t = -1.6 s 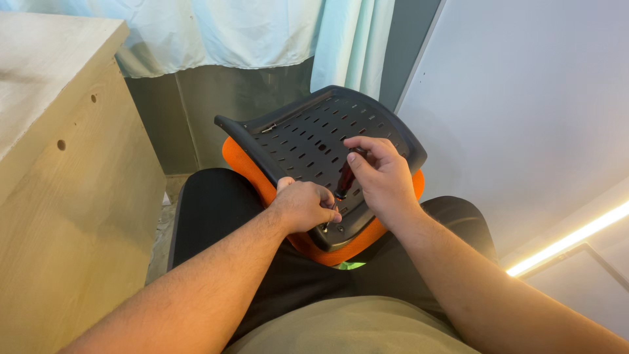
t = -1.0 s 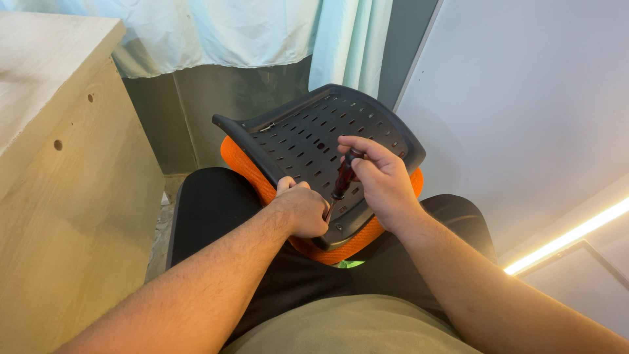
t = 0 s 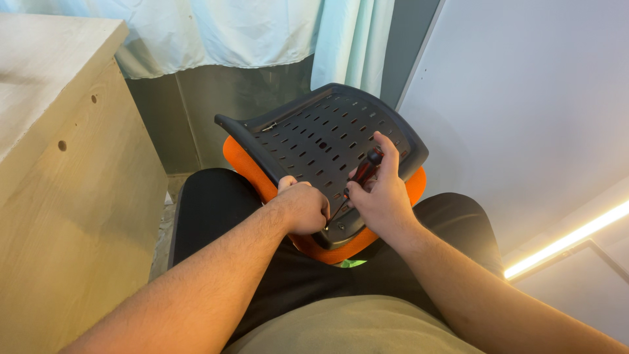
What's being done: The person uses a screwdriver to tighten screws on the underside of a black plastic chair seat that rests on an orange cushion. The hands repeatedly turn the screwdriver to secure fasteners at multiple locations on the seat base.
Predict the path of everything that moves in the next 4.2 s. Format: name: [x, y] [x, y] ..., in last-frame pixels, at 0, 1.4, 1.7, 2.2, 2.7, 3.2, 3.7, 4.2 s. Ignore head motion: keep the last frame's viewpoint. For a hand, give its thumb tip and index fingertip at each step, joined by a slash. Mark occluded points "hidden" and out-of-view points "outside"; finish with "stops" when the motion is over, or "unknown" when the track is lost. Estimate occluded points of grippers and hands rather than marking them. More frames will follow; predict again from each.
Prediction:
red-handled screwdriver: [361, 177] [366, 181] [366, 181] [369, 182] [370, 182] [368, 181] [380, 185] [375, 185]
left hand: [317, 220]/[326, 226] [331, 222]/[326, 221] [327, 222]/[324, 225] [325, 219]/[327, 221] [322, 222]/[325, 222] [318, 223]/[325, 222] [316, 218]/[323, 221] [329, 208]/[335, 213]
right hand: [351, 184]/[378, 135] [354, 187]/[382, 147] [357, 188]/[383, 150] [362, 186]/[387, 150] [359, 186]/[388, 150] [359, 189]/[384, 152] [372, 188]/[400, 158] [365, 185]/[394, 154]

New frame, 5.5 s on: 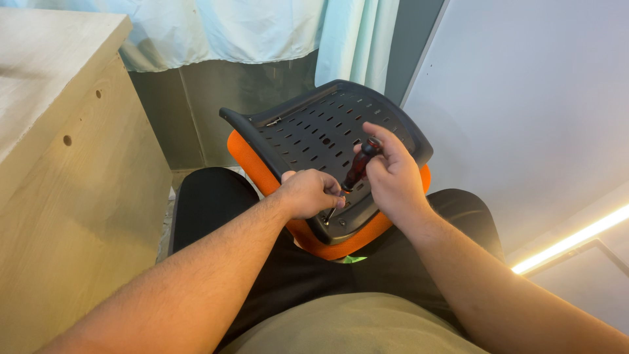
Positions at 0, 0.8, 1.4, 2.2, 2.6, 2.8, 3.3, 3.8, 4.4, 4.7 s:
left hand: [343, 206]/[336, 203] [349, 190]/[355, 187] [346, 184]/[356, 185] [353, 198]/[346, 190] [309, 176]/[273, 158] [308, 175]/[298, 178] [332, 205]/[343, 180] [349, 177]/[355, 169] [348, 185]/[353, 179] [350, 189]/[350, 183]
right hand: [372, 157]/[365, 127] [366, 145]/[353, 132] [371, 144]/[355, 134] [365, 143]/[356, 137] [355, 141]/[347, 120] [350, 147]/[343, 133] [364, 146]/[348, 130] [367, 140]/[358, 131] [372, 141]/[361, 131] [369, 140]/[363, 126]

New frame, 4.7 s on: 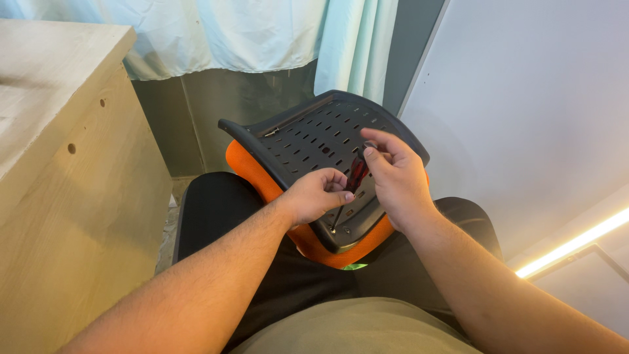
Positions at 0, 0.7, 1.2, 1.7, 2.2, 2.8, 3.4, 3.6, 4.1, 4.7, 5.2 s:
left hand: [350, 196]/[350, 190] [347, 193]/[357, 195] [345, 194]/[353, 193] [344, 197]/[346, 191] [349, 200]/[347, 192] [346, 181]/[353, 179] [347, 194]/[353, 190] [334, 210]/[335, 202] [327, 227]/[328, 228] [330, 227]/[328, 223] [329, 233]/[327, 221]
right hand: [369, 148]/[363, 134] [371, 144]/[358, 138] [377, 150]/[359, 142] [361, 151]/[353, 138] [359, 148]/[352, 139] [369, 140]/[353, 131] [364, 146]/[352, 136] [359, 146]/[347, 136] [351, 155]/[346, 141] [360, 154]/[347, 135] [353, 154]/[347, 141]

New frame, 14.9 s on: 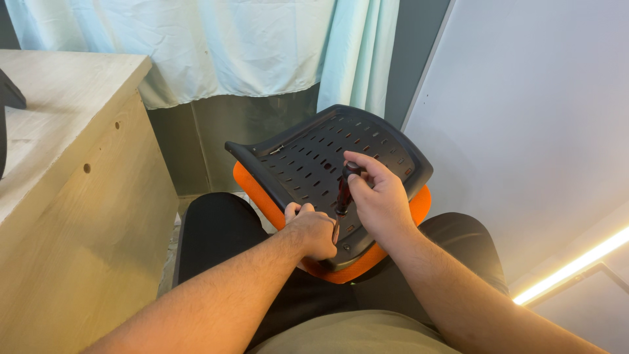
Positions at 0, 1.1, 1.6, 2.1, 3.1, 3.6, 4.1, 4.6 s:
red-handled screwdriver: [344, 195] [348, 190] [380, 188] [372, 198] [371, 190] [353, 186] [361, 184] [350, 183]
orange seat cushion: [330, 206] [330, 206] [328, 207] [328, 202] [319, 212] [316, 209] [325, 213] [327, 212]
left hand: [326, 252]/[329, 251] [342, 241]/[326, 235] [328, 224]/[332, 230] [343, 211]/[344, 206] [333, 202]/[341, 183] [313, 202]/[300, 180] [337, 199]/[328, 179] [337, 210]/[311, 206]
right hand: [351, 176]/[345, 159] [352, 173]/[355, 147] [387, 174]/[398, 152] [379, 189]/[387, 172] [369, 194]/[378, 173] [344, 190]/[348, 175] [359, 191]/[363, 177] [354, 192]/[356, 178]

